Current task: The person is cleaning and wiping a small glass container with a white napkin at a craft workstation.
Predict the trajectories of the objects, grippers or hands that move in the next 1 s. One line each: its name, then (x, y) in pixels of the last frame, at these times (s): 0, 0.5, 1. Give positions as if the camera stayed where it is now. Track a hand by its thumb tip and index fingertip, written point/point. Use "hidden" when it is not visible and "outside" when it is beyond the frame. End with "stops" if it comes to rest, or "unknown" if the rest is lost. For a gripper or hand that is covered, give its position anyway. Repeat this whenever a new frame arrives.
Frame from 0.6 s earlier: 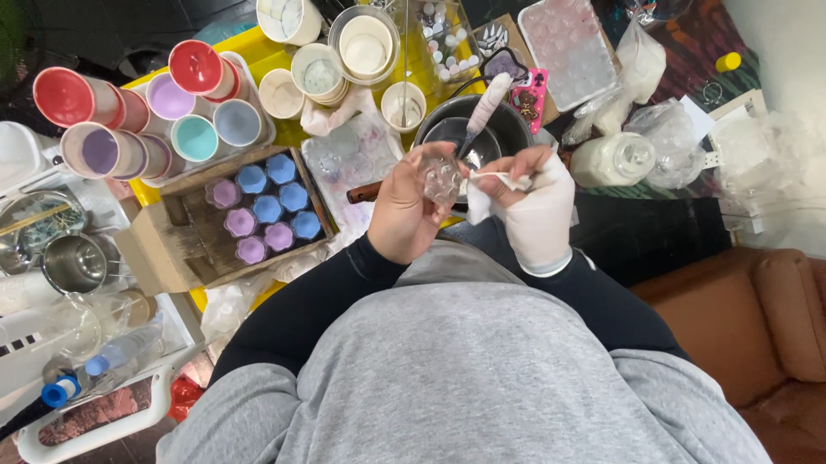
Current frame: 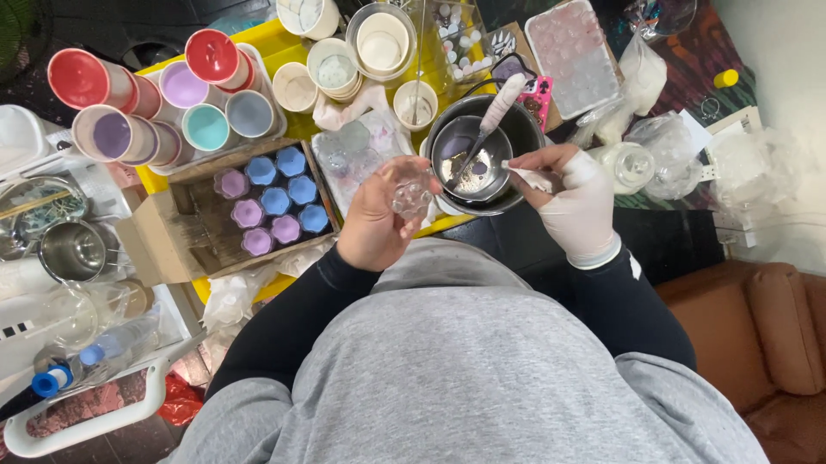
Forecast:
small clear glass container: (410, 197) (383, 208) (377, 207)
white napkin: (530, 179) (534, 162) (542, 146)
left hand: (376, 164)/(423, 166) (350, 180)/(390, 179) (342, 188)/(386, 181)
right hand: (515, 177)/(532, 160) (526, 169)/(513, 168) (526, 155)/(519, 148)

